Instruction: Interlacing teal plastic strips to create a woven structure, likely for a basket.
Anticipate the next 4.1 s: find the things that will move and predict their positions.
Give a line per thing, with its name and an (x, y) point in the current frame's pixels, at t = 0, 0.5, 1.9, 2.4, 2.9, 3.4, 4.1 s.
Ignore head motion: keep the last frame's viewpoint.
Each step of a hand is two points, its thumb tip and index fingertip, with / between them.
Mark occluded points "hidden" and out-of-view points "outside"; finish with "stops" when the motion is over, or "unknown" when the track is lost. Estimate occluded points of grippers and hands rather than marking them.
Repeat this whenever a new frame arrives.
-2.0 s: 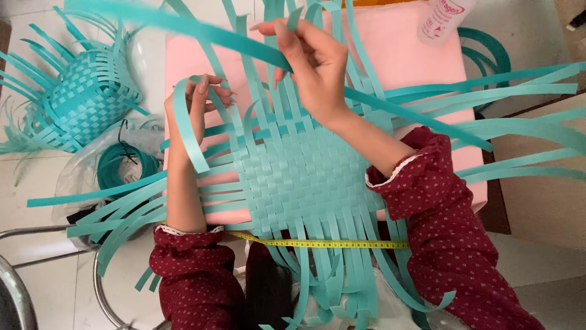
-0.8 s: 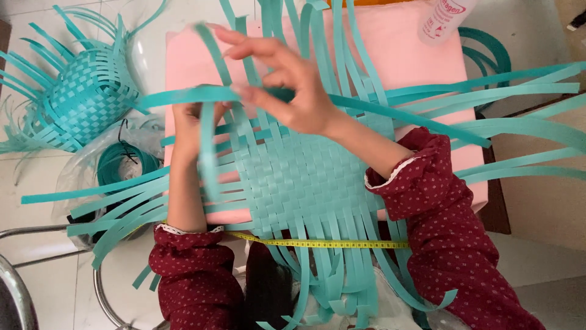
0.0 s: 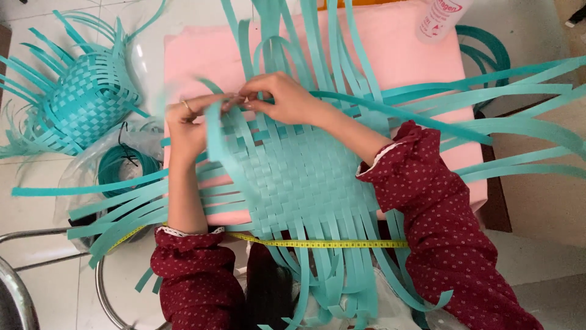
dark teal plastic strip: (328, 95) (299, 96) (308, 96) (330, 104) (348, 109) (331, 98) (351, 103)
left hand: (237, 104)/(233, 99) (234, 102)/(237, 101) (232, 100)/(235, 99) (233, 100)/(233, 98) (225, 90)/(211, 90) (243, 106)/(233, 100) (235, 119)/(229, 113)
right hand: (245, 101)/(234, 100) (246, 81)/(241, 70) (270, 60)/(259, 41) (245, 102)/(234, 94) (247, 104)/(244, 103) (250, 113)/(247, 115) (261, 111)/(257, 95)

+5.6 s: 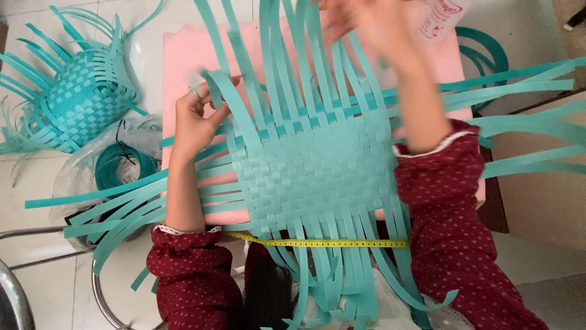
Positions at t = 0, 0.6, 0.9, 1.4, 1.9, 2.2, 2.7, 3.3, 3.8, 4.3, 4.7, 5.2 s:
dark teal plastic strip: (375, 37) (259, 34) (254, 38) (281, 28) (261, 39) (261, 37) (252, 36) (263, 17) (264, 14) (266, 14) (279, 9) (259, 23)
left hand: (229, 101)/(237, 83) (226, 96)/(216, 107) (254, 111)/(248, 89) (249, 98)/(249, 89) (239, 86)/(242, 99) (234, 81)/(246, 83) (235, 80)/(231, 104) (238, 71)/(246, 66) (223, 72)/(235, 67) (220, 72)/(234, 84) (220, 72)/(235, 62) (220, 72)/(234, 60)
right hand: outside/(331, 8) (262, 42)/(252, 68) (255, 52)/(248, 74) (283, 40)/(291, 62) (265, 50)/(270, 76) (265, 51)/(267, 73) (262, 51)/(250, 65) (268, 39)/(252, 5) (269, 35)/(252, 5) (272, 34)/(251, 10) (284, 22)/outside (263, 48)/(243, 42)

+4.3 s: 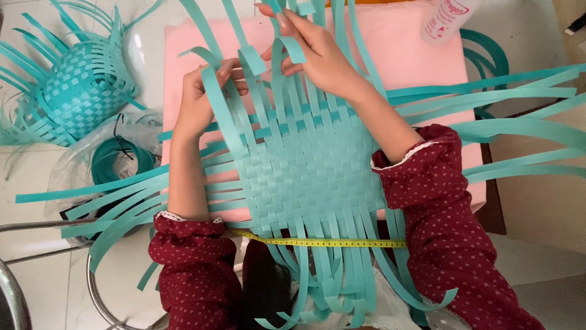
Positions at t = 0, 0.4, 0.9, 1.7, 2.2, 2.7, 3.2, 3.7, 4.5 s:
dark teal plastic strip: (277, 9) (290, 4) (273, 18) (232, 81) (247, 83) (248, 82) (247, 82) (248, 80) (259, 53)
left hand: (227, 67)/(241, 79) (228, 67)/(243, 57) (227, 67)/(241, 55) (229, 67)/(236, 49) (223, 69)/(229, 83) (223, 68)/(233, 84) (224, 68)/(240, 76) (223, 69)/(225, 88) (224, 70)/(240, 66)
right hand: (283, 29)/(261, 4) (295, 17)/outside (275, 43)/(255, 37) (240, 94)/(243, 106) (249, 93)/(246, 104) (247, 92)/(255, 103) (248, 92)/(255, 105) (248, 89)/(261, 102) (265, 64)/(272, 78)

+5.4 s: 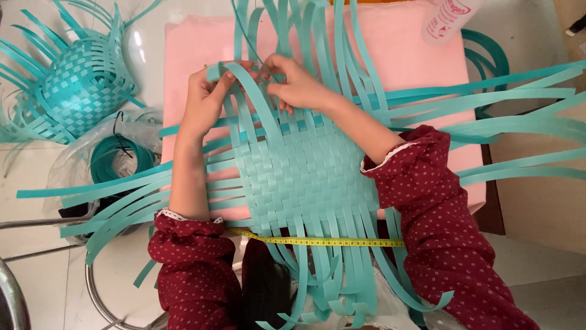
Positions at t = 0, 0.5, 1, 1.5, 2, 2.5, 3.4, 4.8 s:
dark teal plastic strip: (261, 62) (264, 80) (266, 79) (273, 71) (274, 68) (282, 62) (277, 48) (283, 45)
left hand: (234, 70)/(252, 66) (235, 70)/(243, 90) (239, 69)/(250, 89) (238, 75)/(247, 81) (230, 66)/(232, 93) (229, 59)/(228, 71) (225, 64)/(240, 56) (226, 68)/(237, 49)
right hand: (272, 86)/(267, 79) (259, 89)/(266, 85) (261, 92)/(257, 55) (264, 77)/(269, 79) (263, 71)/(269, 74) (265, 61)/(276, 72) (265, 51)/(278, 70) (268, 48)/(288, 67)

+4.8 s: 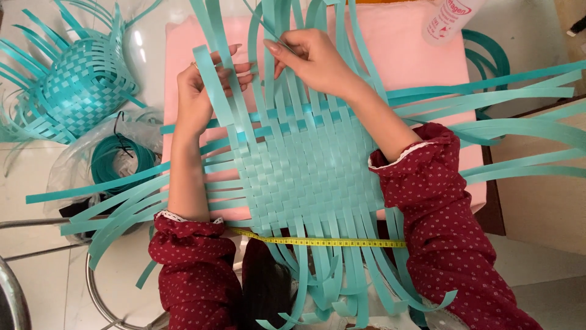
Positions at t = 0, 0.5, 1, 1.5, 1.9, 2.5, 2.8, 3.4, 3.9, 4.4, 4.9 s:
dark teal plastic strip: (284, 45) (276, 33) (291, 10) (279, 20) (264, 33) (252, 53) (252, 63) (277, 87) (324, 108) (342, 97) (301, 64)
left hand: (228, 68)/(238, 49) (225, 66)/(236, 49) (223, 67)/(236, 48) (221, 68)/(231, 51) (216, 67)/(216, 52) (230, 72)/(229, 91) (238, 82)/(247, 73) (244, 92)/(255, 86) (239, 81)/(243, 64) (240, 82)/(244, 61) (232, 66)/(237, 59)
right hand: (269, 48)/(289, 67) (271, 40)/(279, 58) (282, 23)/(277, 16) (284, 42)/(262, 31) (266, 41)/(257, 30) (253, 55)/(249, 52) (253, 62)/(248, 62) (249, 91)/(262, 102) (255, 117)/(264, 119) (262, 117)/(247, 114) (311, 57)/(309, 57)

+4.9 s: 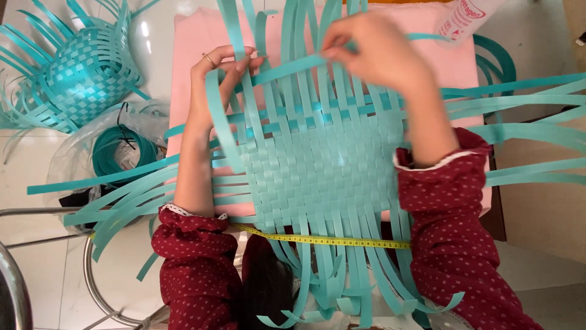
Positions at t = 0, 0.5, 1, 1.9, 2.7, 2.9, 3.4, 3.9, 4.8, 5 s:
dark teal plastic strip: (316, 60) (303, 68) (286, 77) (297, 120) (298, 111) (298, 107) (322, 97) (289, 113) (323, 103) (323, 102)
left hand: (247, 59)/(252, 53) (248, 65)/(255, 57) (246, 63)/(242, 54) (247, 63)/(247, 55) (243, 65)/(237, 54) (244, 64)/(241, 55) (242, 68)/(237, 56) stops
right hand: (326, 54)/(323, 54) (375, 1)/outside (267, 83)/(266, 83) (259, 118)/(271, 124) (257, 105)/(268, 112) (260, 101)/(268, 109) (267, 83)/(271, 91) (250, 108)/(256, 116) (263, 85)/(267, 93) (263, 85)/(265, 93)

